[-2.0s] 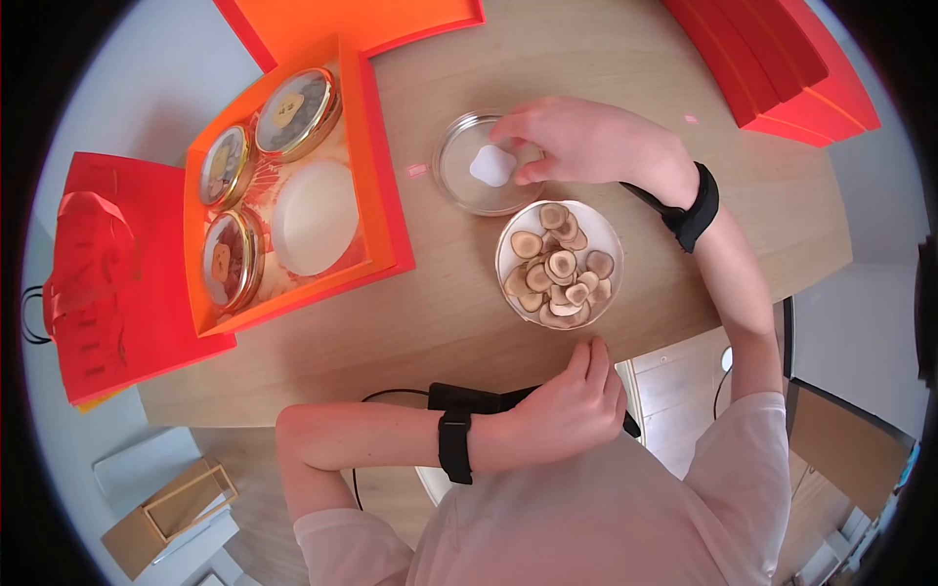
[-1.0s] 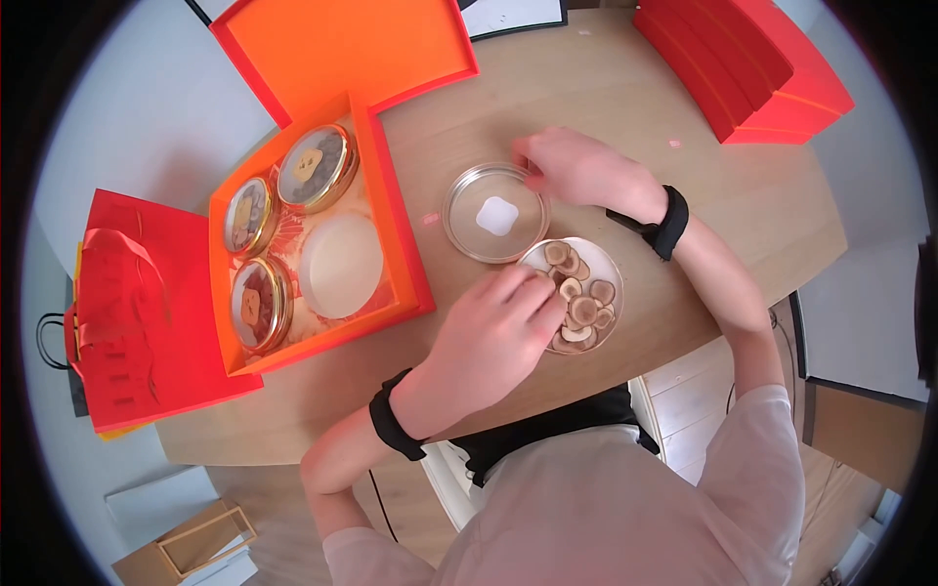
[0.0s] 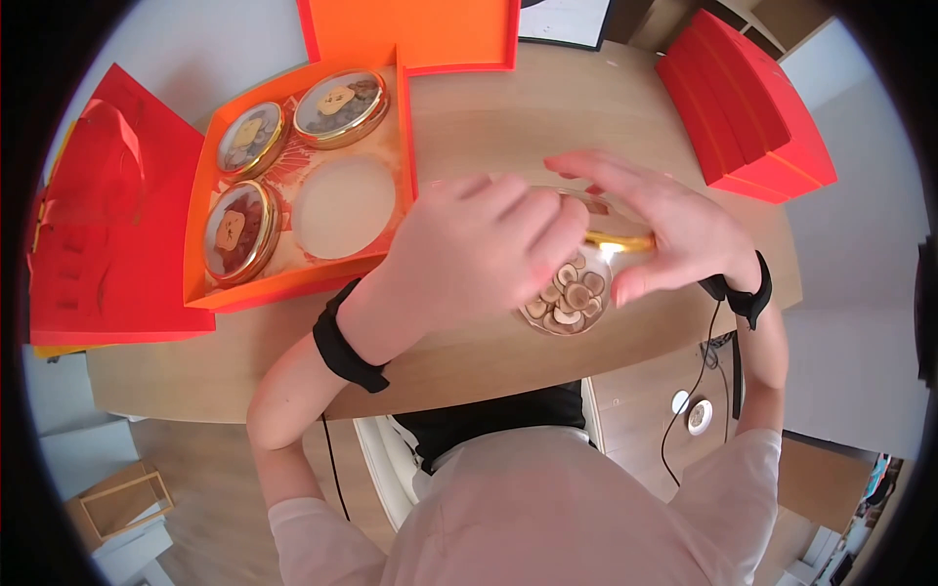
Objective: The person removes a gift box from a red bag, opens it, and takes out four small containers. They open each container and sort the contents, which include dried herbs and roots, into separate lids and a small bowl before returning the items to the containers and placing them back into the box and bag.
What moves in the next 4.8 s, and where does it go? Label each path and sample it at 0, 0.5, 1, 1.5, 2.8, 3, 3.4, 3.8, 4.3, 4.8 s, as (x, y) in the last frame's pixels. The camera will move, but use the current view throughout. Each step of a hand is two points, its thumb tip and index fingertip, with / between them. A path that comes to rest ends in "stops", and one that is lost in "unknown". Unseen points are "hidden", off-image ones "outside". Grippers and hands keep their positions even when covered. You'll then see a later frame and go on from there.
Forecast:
clear round lid with gold rim: (594, 227) (592, 262) (561, 278) (552, 285) (554, 278) stops
left hand: (533, 230)/(551, 211) (512, 303)/(538, 253) (474, 299)/(476, 258) (479, 299)/(479, 259) (491, 310)/(500, 287) (486, 308)/(498, 283) (487, 306)/(498, 284) (481, 301)/(493, 282) stops
right hand: (597, 300)/(560, 165) (593, 320)/(569, 200) (559, 335)/(518, 234) (556, 334)/(510, 246) (549, 334)/(504, 244) (551, 333)/(506, 242) (549, 332)/(505, 241) (552, 333)/(505, 244) (554, 332)/(505, 245) (560, 329)/(508, 242)

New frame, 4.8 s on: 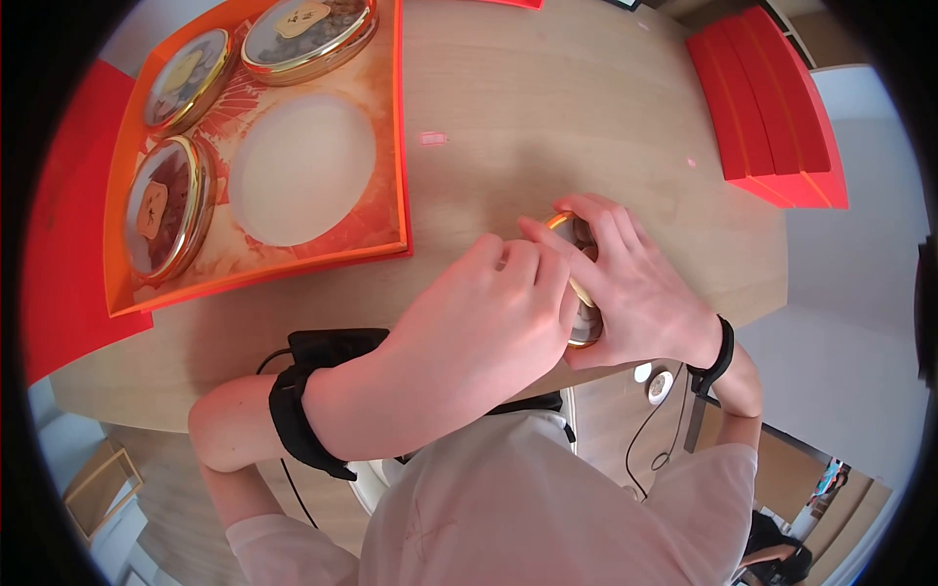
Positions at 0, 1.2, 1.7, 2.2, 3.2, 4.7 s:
clear round lid with gold rim: (579, 281) (567, 281) (558, 282) (556, 277) (284, 145) (263, 195)
round container of dried root slices: (577, 297) (564, 296) (555, 297) (550, 287) (288, 164) (274, 207)
left hand: (494, 299)/(510, 281) (494, 300)/(520, 267) (478, 287)/(473, 281) (468, 311)/(487, 283) (135, 262)/(116, 219) (138, 270)/(108, 210)
right hand: (572, 336)/(528, 230) (550, 340)/(536, 209) (547, 335)/(518, 222) (553, 337)/(519, 221) (331, 206)/(210, 114) (284, 263)/(219, 169)

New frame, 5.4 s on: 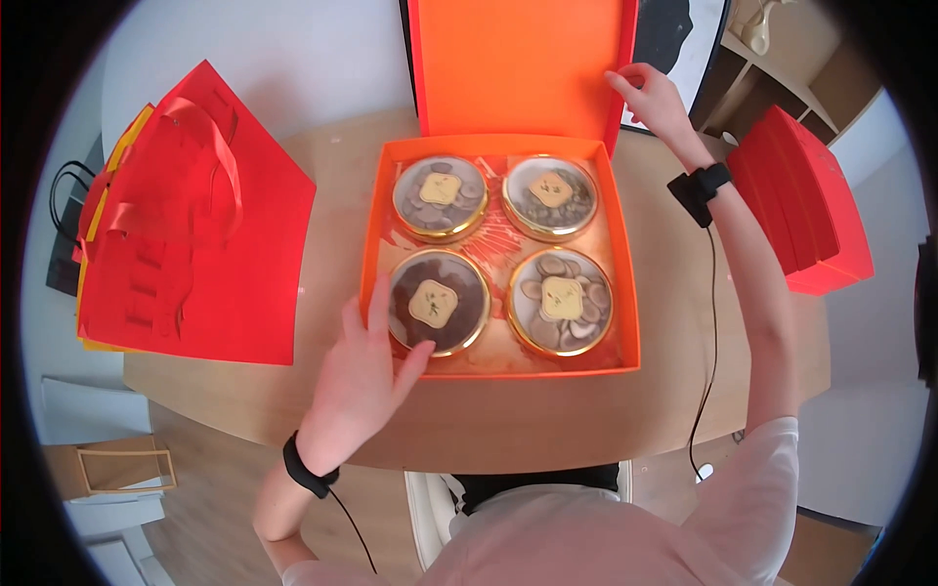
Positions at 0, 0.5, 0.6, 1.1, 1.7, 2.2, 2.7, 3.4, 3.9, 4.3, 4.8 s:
orange gift box base: (498, 252) (509, 265) (509, 265) (509, 265) (509, 265) (509, 265) (509, 265) hidden hidden hidden (511, 298)
red gift box lid with orange interior: (520, 62) (455, 60) (454, 54) outside (466, 190) (475, 262) (475, 282) (472, 270) (481, 262) (489, 259) (617, 258)
left hand: (425, 349)/(379, 276) (382, 308)/(346, 238) (350, 244)/(328, 185) (248, 46)/(306, 37) (307, 161)/(346, 126) (342, 210)/(351, 183) (379, 291)/(357, 216) (380, 209)/(368, 165) (393, 216)/(370, 180) (406, 214)/(374, 183) (471, 306)/(449, 204)
right hand: (604, 75)/(620, 77) (552, 67)/(558, 81) (554, 62)/(555, 68) (584, 12)/outside (643, 216)/(652, 139) (643, 280)/(657, 194) (673, 264)/(649, 205) (583, 197)/(601, 145) (583, 205)/(601, 150) (598, 212)/(610, 152) (685, 207)/(699, 168)

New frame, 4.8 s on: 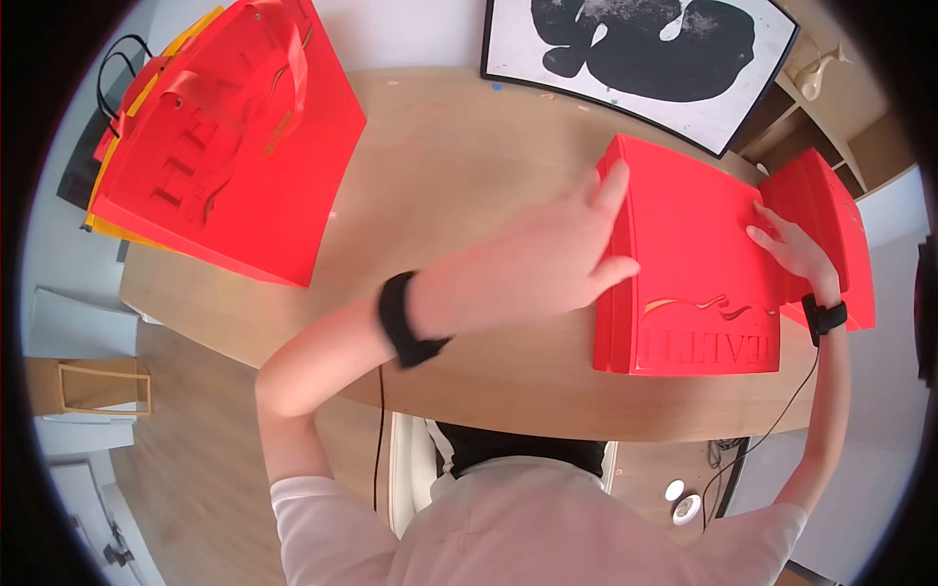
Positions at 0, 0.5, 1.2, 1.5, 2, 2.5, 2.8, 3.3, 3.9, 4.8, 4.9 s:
red gift box lid with orange interior: (701, 256) (694, 265) (694, 265) (694, 265) (694, 271) (707, 279) (705, 282) (685, 306) (694, 293) (677, 333) (679, 335)
red gift bag with ribbon handles: (237, 146) (237, 146) (347, 82) (429, 148) (553, 179) (553, 179) (553, 179) (553, 179) (553, 179) (447, 170) (449, 166)
left hand: (634, 262)/(616, 176) (137, 195)/(102, 189) (330, 177)/(299, 128) (422, 254)/(443, 231) (576, 340)/(574, 281) (662, 182)/(626, 129) (670, 171)/(617, 149) (637, 240)/(578, 231) (645, 252)/(639, 257) (455, 221)/(485, 202) (471, 213)/(503, 189)
right hand: (750, 230)/(760, 202) (739, 236)/(759, 204) (740, 240)/(758, 206) (742, 241)/(758, 205) (754, 251)/(767, 229) (758, 244)/(762, 218) (776, 314)/(765, 356) (785, 294)/(762, 290) (777, 282)/(746, 264) (779, 327)/(756, 316) (777, 328)/(754, 316)

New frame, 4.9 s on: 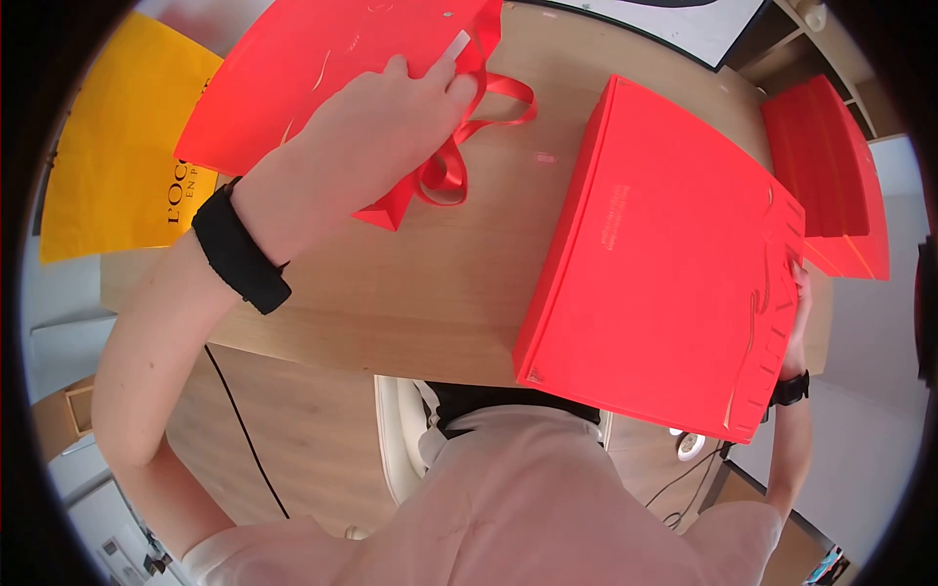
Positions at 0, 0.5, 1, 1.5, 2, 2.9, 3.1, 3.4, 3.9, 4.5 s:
red gift box lid with orange interior: (677, 264) (660, 257) (646, 250) (626, 346) (662, 293) (661, 250) (663, 244) (683, 239) (690, 230) hidden
red gift bag with ribbon handles: (334, 76) (403, 118) (360, 158) (287, 333) (352, 540) (335, 242) (332, 260) (394, 310) (398, 139) (615, 217)
left hand: (397, 133)/(432, 101) (481, 12)/(451, 11) outside/(439, 15) (647, 308)/(612, 258) (582, 399)/(616, 333) (403, 332)/(401, 334) (428, 326)/(456, 315) (519, 371)/(567, 365) (202, 100)/(222, 101) (362, 111)/(355, 100)
right hand: (795, 261)/(766, 246) (795, 254)/(765, 239) (788, 222)/(751, 203) (791, 224)/(750, 195) (794, 220)/(764, 190) (762, 250)/(781, 200) (796, 249)/(778, 203) (753, 259)/(786, 203) (789, 219)/(759, 189) (803, 203)/(752, 171)

